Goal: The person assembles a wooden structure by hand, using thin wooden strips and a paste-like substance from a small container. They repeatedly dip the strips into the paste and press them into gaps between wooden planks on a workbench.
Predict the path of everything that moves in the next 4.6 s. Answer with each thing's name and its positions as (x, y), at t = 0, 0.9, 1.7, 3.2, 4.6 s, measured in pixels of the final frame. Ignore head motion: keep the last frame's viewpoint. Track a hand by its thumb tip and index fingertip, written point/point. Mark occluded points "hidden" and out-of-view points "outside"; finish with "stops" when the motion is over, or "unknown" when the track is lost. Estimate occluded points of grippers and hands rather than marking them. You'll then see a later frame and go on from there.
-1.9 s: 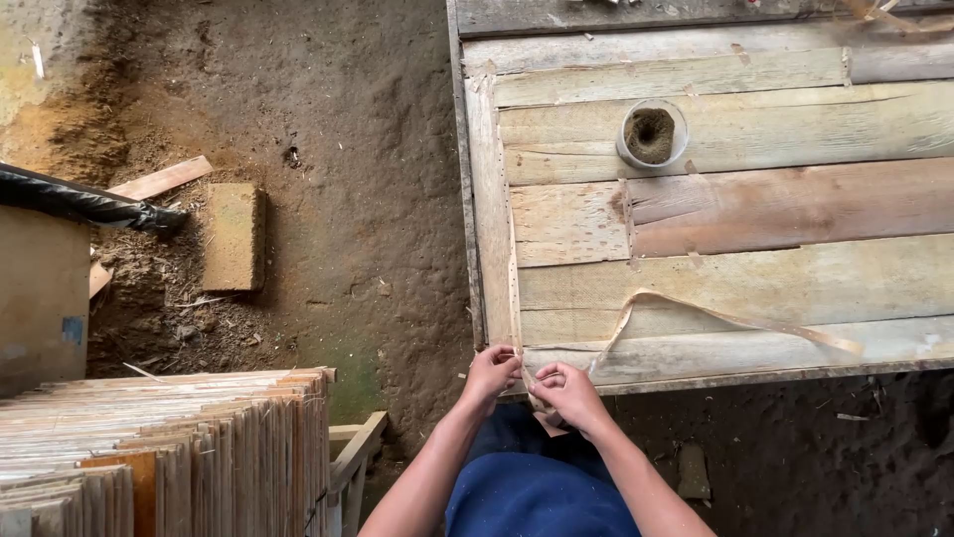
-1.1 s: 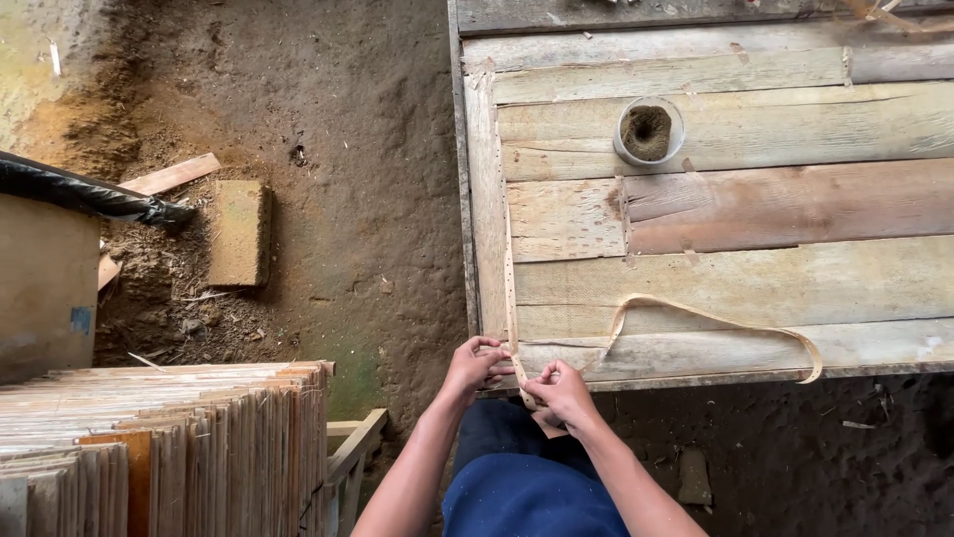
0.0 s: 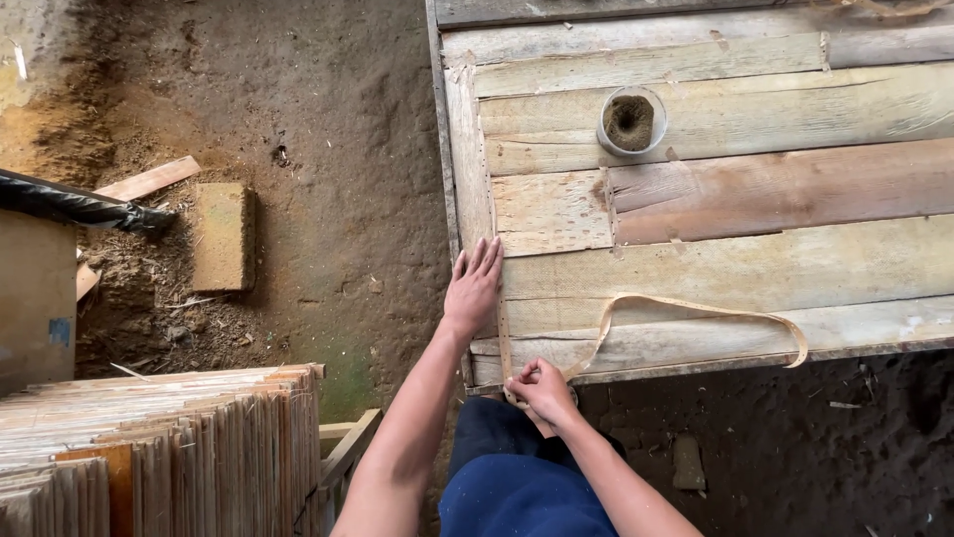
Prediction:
long thin tan strip: (611, 306) (616, 304) (688, 308) outside outside
left hand: (500, 285)/(503, 249) (513, 341)/(503, 285) (514, 360)/(505, 288) outside outside
right hand: (508, 386)/(524, 375) (515, 378)/(525, 373) (511, 367)/(511, 368) outside outside

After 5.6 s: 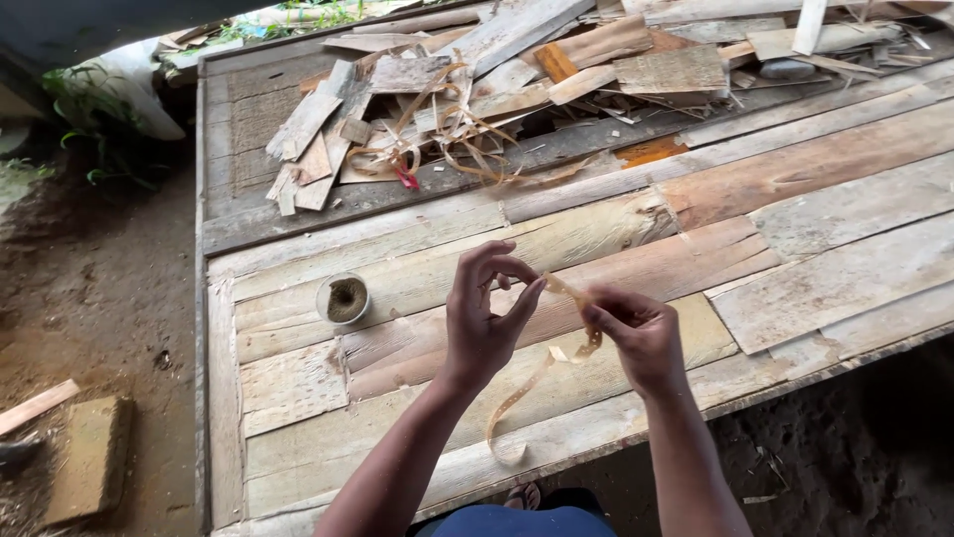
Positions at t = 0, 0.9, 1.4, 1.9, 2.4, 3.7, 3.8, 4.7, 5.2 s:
small clear plastic cup with brown paste: (344, 300) (349, 313) (422, 355) (433, 367) stops
long thin tan strip: (566, 354) (664, 251) (534, 272) (511, 286) (508, 290) (542, 288) stops
left hand: (541, 279)/(510, 244) (345, 341)/(350, 334) (419, 385)/(422, 386) (391, 342)/(399, 347) (403, 328)/(388, 325) (449, 297)/(438, 274) (447, 299)/(438, 275) (450, 310)/(451, 314) (461, 310)/(452, 310)
right hand: (583, 315)/(593, 283) (699, 206)/(711, 193) (488, 329)/(491, 326) (422, 354)/(425, 343) (424, 360)/(424, 349) (460, 316)/(469, 320) stops

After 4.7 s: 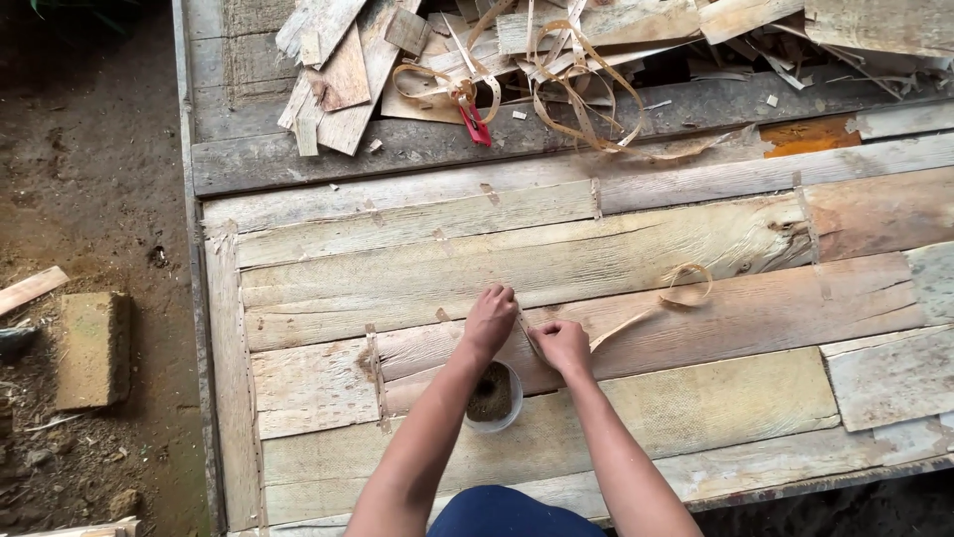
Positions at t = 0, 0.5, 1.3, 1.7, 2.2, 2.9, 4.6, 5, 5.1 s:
small clear plastic cup with brown paste: (490, 397) (490, 397) (490, 397) (490, 397) (490, 397) (490, 397) (459, 370) (528, 405) (544, 412)
long thin tan strip: (639, 316) (642, 315) (641, 316) (640, 315) (638, 316) (642, 332) outside outside outside
left hand: (509, 309)/(509, 314) (523, 313)/(512, 310) (523, 320)/(512, 303) (528, 329)/(511, 304) (523, 324)/(512, 304) (583, 355)/(586, 346) (432, 385)/(429, 364) (497, 416)/(502, 391) (516, 423)/(520, 400)
right hand: (528, 331)/(536, 333) (536, 337)/(540, 336) (531, 330)/(534, 330) (533, 332)/(531, 331) (527, 337)/(526, 336) (616, 361)/(594, 367) outside outside outside

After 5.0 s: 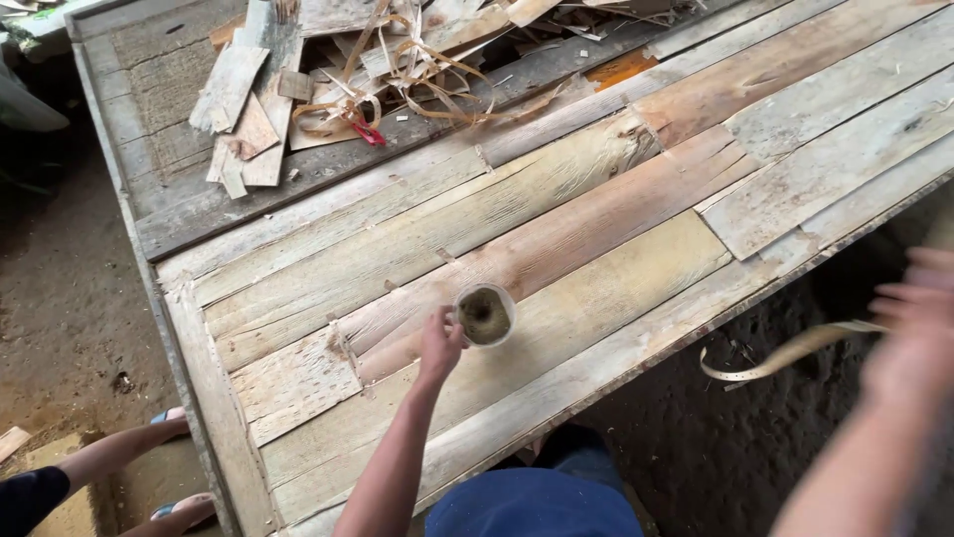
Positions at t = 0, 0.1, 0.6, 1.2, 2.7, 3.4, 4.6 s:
small clear plastic cup with brown paste: (483, 315) (499, 318) (510, 317) (507, 316) (448, 252) (427, 247) (427, 247)
long thin tan strip: (797, 348) (716, 366) (505, 314) (503, 312) (597, 298) (560, 336) (567, 350)
left hand: (457, 325)/(455, 306) (476, 328)/(474, 311) (508, 346)/(507, 324) (527, 358)/(514, 314) (447, 291)/(469, 262) (490, 329)/(487, 302) (507, 331)/(514, 305)
right hand: (851, 253)/(867, 254) (722, 262)/(729, 249) (525, 324)/(521, 318) (529, 320)/(525, 316) (608, 309)/(604, 307) (529, 307)/(530, 307) (522, 309)/(529, 309)

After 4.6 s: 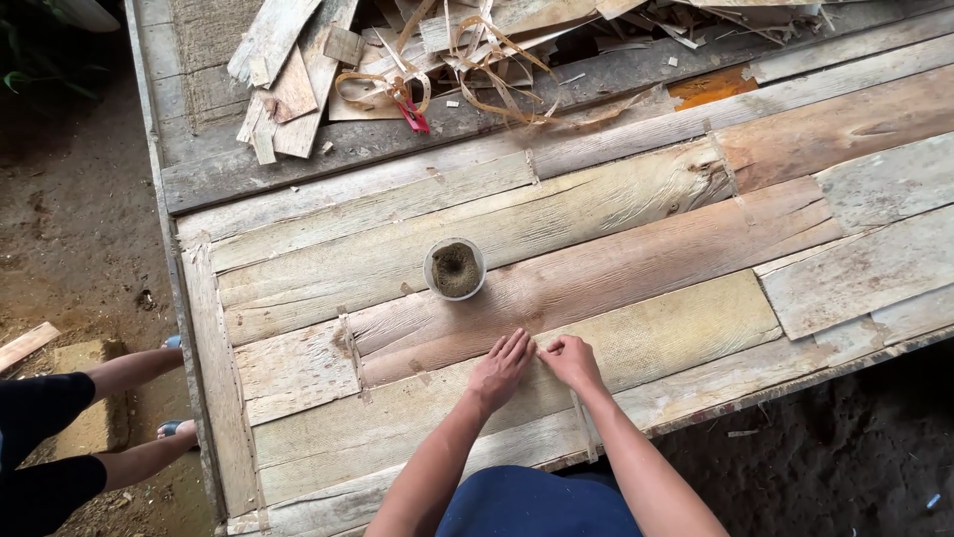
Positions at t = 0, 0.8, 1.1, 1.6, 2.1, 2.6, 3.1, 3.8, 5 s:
small clear plastic cup with brown paste: (455, 268) (455, 268) (455, 268) (455, 268) (455, 268) (456, 261) (594, 307) (675, 331) (675, 331)
long thin tan strip: (578, 410) (580, 429) (587, 432) (586, 417) (599, 433) (796, 448) (892, 517) (909, 423) (950, 390)
left hand: (519, 372)/(533, 346) (520, 378)/(536, 349) (519, 377)/(536, 346) (524, 373)/(538, 344) (523, 370)/(538, 340) (460, 301)/(478, 279) (580, 342)/(602, 344) (886, 397)/(882, 375) outside
right hand: (540, 356)/(547, 354) (539, 352)/(539, 358) (538, 355)/(537, 357) (541, 360)/(538, 356) (571, 362)/(571, 356) (919, 462)/(924, 467) outside (951, 406)/(927, 393) (939, 340)/(916, 349)

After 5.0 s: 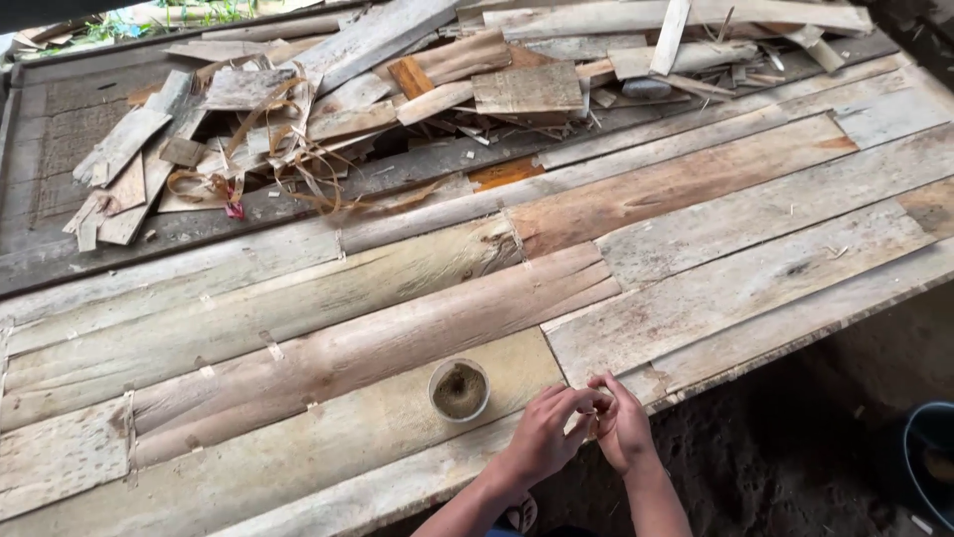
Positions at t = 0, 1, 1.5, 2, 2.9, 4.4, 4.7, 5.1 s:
long thin tan strip: (590, 418) hidden hidden (525, 308) (498, 339) (436, 364) (440, 368) (443, 368)
left hand: (593, 417)/(600, 398) (366, 212)/(367, 220) (361, 144)/(357, 140) (378, 157)/(380, 153) (462, 305)/(459, 299) (449, 393)/(461, 379) (453, 387)/(458, 381) (453, 382)/(452, 376)

